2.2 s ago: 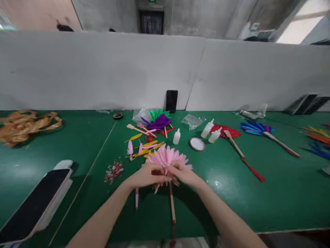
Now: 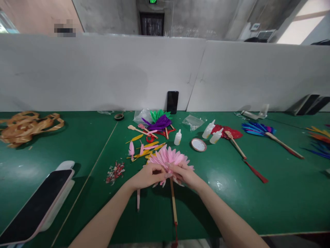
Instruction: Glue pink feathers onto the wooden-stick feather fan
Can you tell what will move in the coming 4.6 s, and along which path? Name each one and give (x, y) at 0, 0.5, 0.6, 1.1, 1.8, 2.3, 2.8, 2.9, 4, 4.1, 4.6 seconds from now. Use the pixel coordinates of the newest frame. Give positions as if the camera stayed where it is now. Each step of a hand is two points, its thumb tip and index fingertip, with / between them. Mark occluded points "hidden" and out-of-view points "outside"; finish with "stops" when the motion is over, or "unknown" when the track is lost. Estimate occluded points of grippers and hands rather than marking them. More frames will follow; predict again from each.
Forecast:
pink feather: (171, 169) (171, 173) (171, 173) (175, 165) (181, 162) (181, 165) stops
left hand: (172, 176)/(163, 182) (174, 183)/(162, 187) (174, 182)/(162, 185) (169, 167)/(161, 176) (165, 162)/(166, 162) (161, 162)/(165, 159) (160, 164)/(164, 162) (160, 165)/(164, 163) (164, 164)/(164, 163) stops
right hand: (168, 165)/(178, 178) (166, 167)/(176, 181) (167, 167)/(176, 181) (171, 163)/(177, 178) (171, 161)/(175, 173) (170, 163)/(176, 175) stops

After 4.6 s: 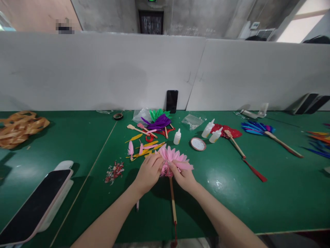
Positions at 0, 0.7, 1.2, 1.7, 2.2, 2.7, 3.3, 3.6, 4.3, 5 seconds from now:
pink feather: (181, 165) (182, 167) (182, 171) (182, 171) (171, 169) (171, 169) (165, 168) (163, 169) (160, 173) (159, 173)
left hand: (161, 163)/(166, 162) (160, 160)/(161, 165) (162, 158)/(163, 164) (164, 160)/(164, 165) (159, 157)/(161, 158) (161, 160)/(164, 160) (161, 158)/(160, 160) (159, 158)/(161, 159) (157, 160)/(160, 161) (155, 158)/(156, 161)
right hand: (170, 163)/(174, 175) (170, 163)/(173, 176) (169, 166)/(170, 178) (170, 166)/(171, 178) (176, 167)/(166, 175) (176, 162)/(167, 180) (162, 170)/(159, 177) (159, 170)/(163, 178) (158, 174)/(159, 182) (160, 172)/(157, 183)

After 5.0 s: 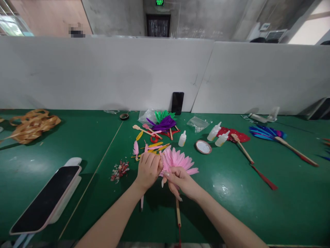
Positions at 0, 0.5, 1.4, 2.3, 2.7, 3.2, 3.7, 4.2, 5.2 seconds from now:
pink feather: (164, 174) (164, 174) (164, 175) (169, 193) (171, 190) (174, 190) (184, 198) (192, 197) (184, 192)
left hand: (160, 159)/(161, 161) (159, 158)/(160, 160) (157, 156)/(157, 159) (166, 169)/(168, 168) (166, 160)/(166, 166) (167, 161)/(166, 166) (170, 170)/(167, 176) (171, 174)/(167, 181) (172, 167)/(165, 175)
right hand: (165, 173)/(162, 184) (166, 173)/(165, 184) (165, 175)/(164, 186) (165, 176)/(163, 187) (165, 173)/(163, 183) (165, 171)/(171, 182) (168, 185)/(177, 195) (175, 191)/(181, 197) (170, 177)/(175, 190)

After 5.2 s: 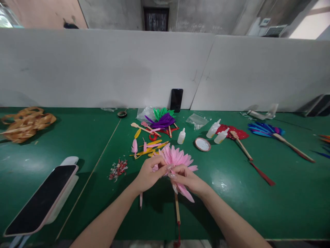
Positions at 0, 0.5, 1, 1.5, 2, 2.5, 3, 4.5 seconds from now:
pink feather: (183, 190) (179, 186) (182, 184) (179, 188) (176, 186) (177, 193) (181, 196) (167, 174)
left hand: (171, 165)/(164, 174) (166, 160)/(170, 156) (163, 158)/(165, 159) (162, 164)/(165, 165) (161, 154)/(162, 167) (168, 172)/(158, 182) (162, 188)/(151, 188) (160, 169)/(157, 173)
right hand: (169, 176)/(174, 188) (165, 170)/(172, 182) (167, 168)/(173, 180) (167, 173)/(171, 186) (164, 171)/(172, 184) (164, 181)/(170, 193) (166, 192)/(175, 199) (167, 172)/(166, 183)

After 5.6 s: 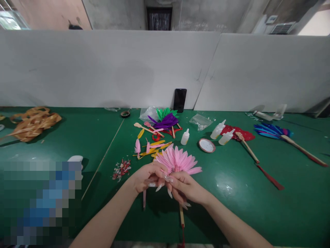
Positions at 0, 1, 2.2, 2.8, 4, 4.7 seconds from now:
pink feather: (170, 181) (166, 187) outside hidden outside hidden
left hand: (161, 176)/(163, 178) (159, 181)/(162, 185) outside unknown
right hand: (169, 178)/(169, 192) (165, 182)/(167, 197) outside unknown

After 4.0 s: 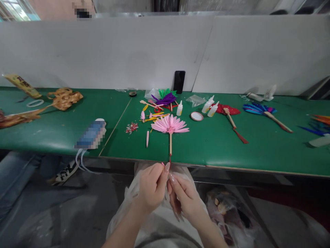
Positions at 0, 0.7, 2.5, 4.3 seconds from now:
pink feather: (168, 172) (165, 229) (176, 241) (186, 194)
left hand: (168, 167)/(162, 184) (171, 239)/outside (162, 241)/outside (154, 152)/(161, 157)
right hand: (169, 176)/(169, 193) outside outside (190, 200)/(187, 222)

